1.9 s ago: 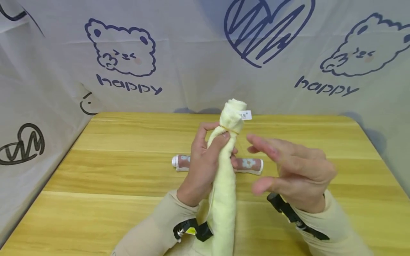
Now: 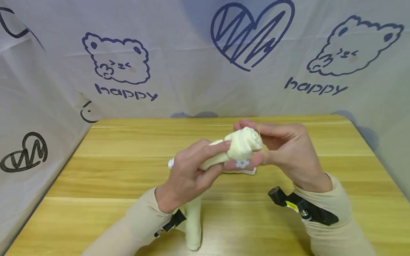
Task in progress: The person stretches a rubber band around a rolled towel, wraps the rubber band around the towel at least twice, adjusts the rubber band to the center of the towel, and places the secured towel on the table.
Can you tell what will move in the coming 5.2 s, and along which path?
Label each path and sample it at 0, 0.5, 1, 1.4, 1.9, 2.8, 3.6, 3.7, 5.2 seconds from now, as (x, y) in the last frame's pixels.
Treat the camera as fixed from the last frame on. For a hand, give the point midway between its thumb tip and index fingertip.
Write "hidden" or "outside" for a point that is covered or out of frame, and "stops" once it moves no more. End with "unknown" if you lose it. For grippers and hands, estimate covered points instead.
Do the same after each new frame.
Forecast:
rolled pale yellow towel: (194, 203) (217, 154) (223, 172) (223, 173) (221, 170) (209, 179) (220, 186) (220, 186) (225, 187)
orange rubber band: (251, 152) (244, 150) (239, 160) (239, 161) (235, 161) (211, 137) (206, 129) (205, 129) hidden
left hand: (229, 154) (230, 160) (230, 162) (232, 163) (231, 163) (208, 135) (204, 129) (205, 129) (208, 131)
right hand: (241, 141) (230, 151) (228, 164) (229, 162) (229, 160) (214, 151) (211, 154) (210, 154) (207, 153)

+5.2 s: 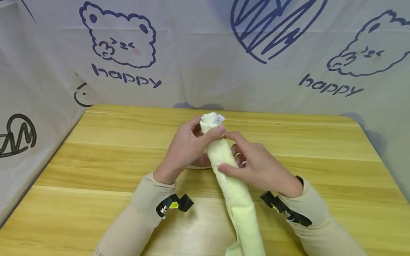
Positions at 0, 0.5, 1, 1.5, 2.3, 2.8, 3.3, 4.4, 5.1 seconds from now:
rolled pale yellow towel: (235, 188) (240, 189) (242, 189) (242, 190) (241, 198) stops
orange rubber band: hidden (215, 144) (214, 143) (218, 147) (220, 159) (221, 160) (220, 160) (221, 163) (216, 154)
left hand: (220, 126) (215, 130) (213, 127) (219, 131) (225, 142) (225, 140) (221, 134) (220, 134) (211, 122)
right hand: (217, 151) (218, 153) (220, 151) (225, 148) (227, 156) (229, 160) (228, 162) (228, 160) (219, 158)

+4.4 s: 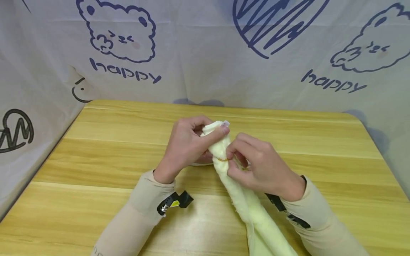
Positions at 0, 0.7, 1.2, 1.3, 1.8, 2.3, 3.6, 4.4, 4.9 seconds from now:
rolled pale yellow towel: (243, 195) (244, 194) (245, 196) (245, 191) (246, 188) (248, 186) (254, 191) (252, 198) (251, 199)
orange rubber band: (222, 160) (217, 151) (222, 151) (225, 147) (224, 145) (220, 141) (226, 152) (227, 161) (228, 163)
left hand: (221, 131) (212, 118) (218, 119) (218, 117) (220, 125) (215, 124) (223, 133) (228, 137) (229, 138)
right hand: (229, 158) (221, 155) (221, 154) (224, 151) (225, 152) (226, 147) (232, 151) (232, 156) (233, 159)

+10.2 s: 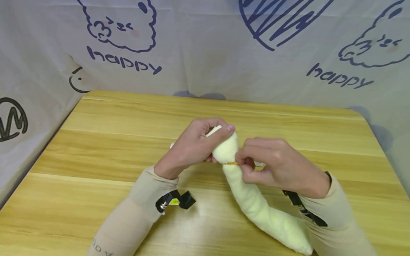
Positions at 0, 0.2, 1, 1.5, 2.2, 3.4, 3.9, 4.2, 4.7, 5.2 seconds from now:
rolled pale yellow towel: (250, 199) (251, 199) (251, 198) (251, 198) (245, 194) (243, 193) (242, 193) stops
orange rubber band: (232, 164) (232, 163) (230, 162) (228, 161) (228, 158) (224, 157) (224, 157) (224, 159) (223, 158) (219, 158)
left hand: (230, 134) (229, 131) (228, 131) (228, 132) (227, 127) (224, 123) (225, 125) (225, 125) (221, 122) (214, 117)
right hand: (241, 164) (241, 166) (238, 159) (237, 156) (234, 155) (230, 154) (233, 158) (234, 162) (230, 163) (227, 168)

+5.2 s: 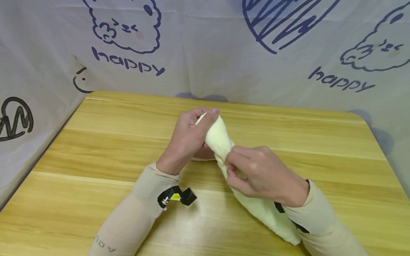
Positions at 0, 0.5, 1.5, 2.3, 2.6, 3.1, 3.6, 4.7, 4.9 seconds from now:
rolled pale yellow towel: (243, 197) (247, 201) (246, 191) (248, 186) (247, 178) (247, 179) (239, 186) stops
orange rubber band: (221, 159) (220, 160) (225, 158) (239, 149) (239, 143) (232, 146) (225, 152) (225, 147) (224, 147)
left hand: (217, 118) (212, 113) (215, 115) (218, 111) (219, 112) (228, 129) (223, 126) (223, 122) (221, 121)
right hand: (229, 168) (229, 172) (229, 160) (234, 147) (237, 142) (237, 144) (226, 151) stops

